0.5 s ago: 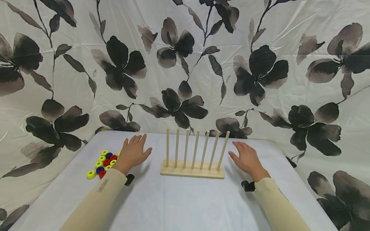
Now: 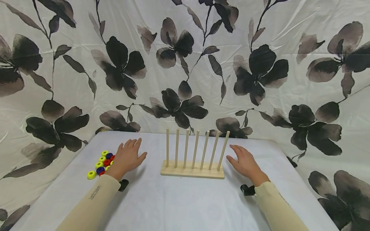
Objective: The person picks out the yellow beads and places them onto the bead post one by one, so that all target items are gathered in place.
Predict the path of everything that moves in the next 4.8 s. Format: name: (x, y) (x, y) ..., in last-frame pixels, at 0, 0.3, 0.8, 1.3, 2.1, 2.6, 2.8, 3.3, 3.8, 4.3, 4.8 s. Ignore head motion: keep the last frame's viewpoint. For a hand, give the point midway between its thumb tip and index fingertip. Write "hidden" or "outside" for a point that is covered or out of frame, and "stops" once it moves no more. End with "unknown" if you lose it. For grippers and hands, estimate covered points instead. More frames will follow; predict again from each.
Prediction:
yellow bead: (114, 163) (114, 163) (114, 163) (114, 163) (114, 163) (114, 163) (114, 163) (116, 163) (116, 163) (115, 162) (123, 158)
left hand: (138, 146) (135, 147) (129, 151) (126, 156) (116, 163) (111, 167) (110, 167) (110, 166) (109, 166) (111, 164) (119, 158)
right hand: (223, 151) (221, 152) (219, 157) (217, 162) (215, 168) stops

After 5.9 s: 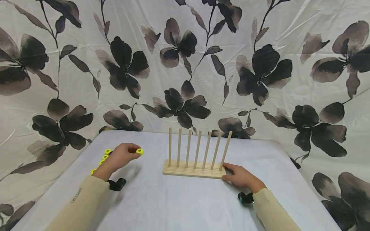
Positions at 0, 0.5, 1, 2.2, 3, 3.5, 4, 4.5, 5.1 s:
yellow bead: (140, 151) (146, 149) (152, 145) (170, 142) (181, 138) (191, 135) (198, 133) (206, 131) (218, 128)
left hand: (137, 151) (142, 148) (148, 144) (166, 142) (177, 138) (187, 136) (194, 134) (202, 131) (213, 128)

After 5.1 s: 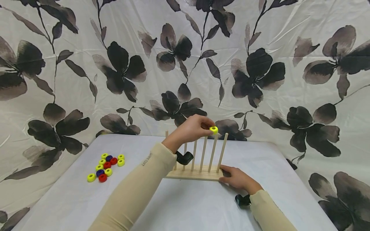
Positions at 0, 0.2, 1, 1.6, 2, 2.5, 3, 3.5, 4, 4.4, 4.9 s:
yellow bead: (214, 130) (217, 130) (226, 131) (227, 132) (227, 135) (217, 171) stops
left hand: (209, 130) (212, 130) (220, 130) (222, 132) (221, 134) (218, 134) (205, 134) (177, 136) (149, 137) (135, 140) (124, 146)

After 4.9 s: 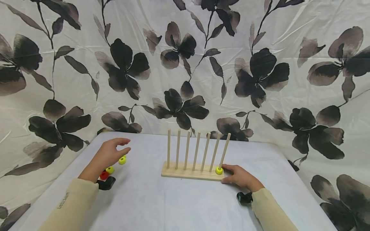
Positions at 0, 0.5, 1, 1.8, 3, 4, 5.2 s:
yellow bead: (110, 169) (110, 169) (110, 169) hidden (113, 168) (128, 158) (150, 147)
left hand: (126, 144) (122, 150) (117, 156) (110, 166) (111, 168) (127, 157) (146, 146)

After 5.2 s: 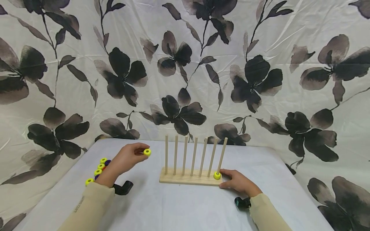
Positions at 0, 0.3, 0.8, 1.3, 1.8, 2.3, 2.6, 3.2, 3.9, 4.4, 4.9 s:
yellow bead: (147, 152) (152, 150) (159, 147) (170, 145) (179, 141) (191, 136) (196, 134) (207, 132) (217, 134) (222, 134) (226, 134)
left hand: (144, 151) (149, 150) (156, 148) (166, 145) (174, 141) (186, 136) (192, 134) (202, 133) (212, 134) (217, 135) (220, 134)

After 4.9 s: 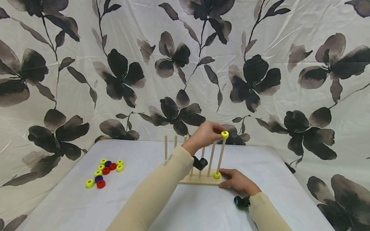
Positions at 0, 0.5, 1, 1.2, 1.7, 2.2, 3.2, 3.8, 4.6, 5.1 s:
yellow bead: (225, 134) (226, 135) (226, 137) (217, 171) stops
left hand: (219, 134) (221, 135) (220, 136) (219, 137) (210, 132) (188, 126) (155, 129) (138, 138) (128, 152) (123, 158)

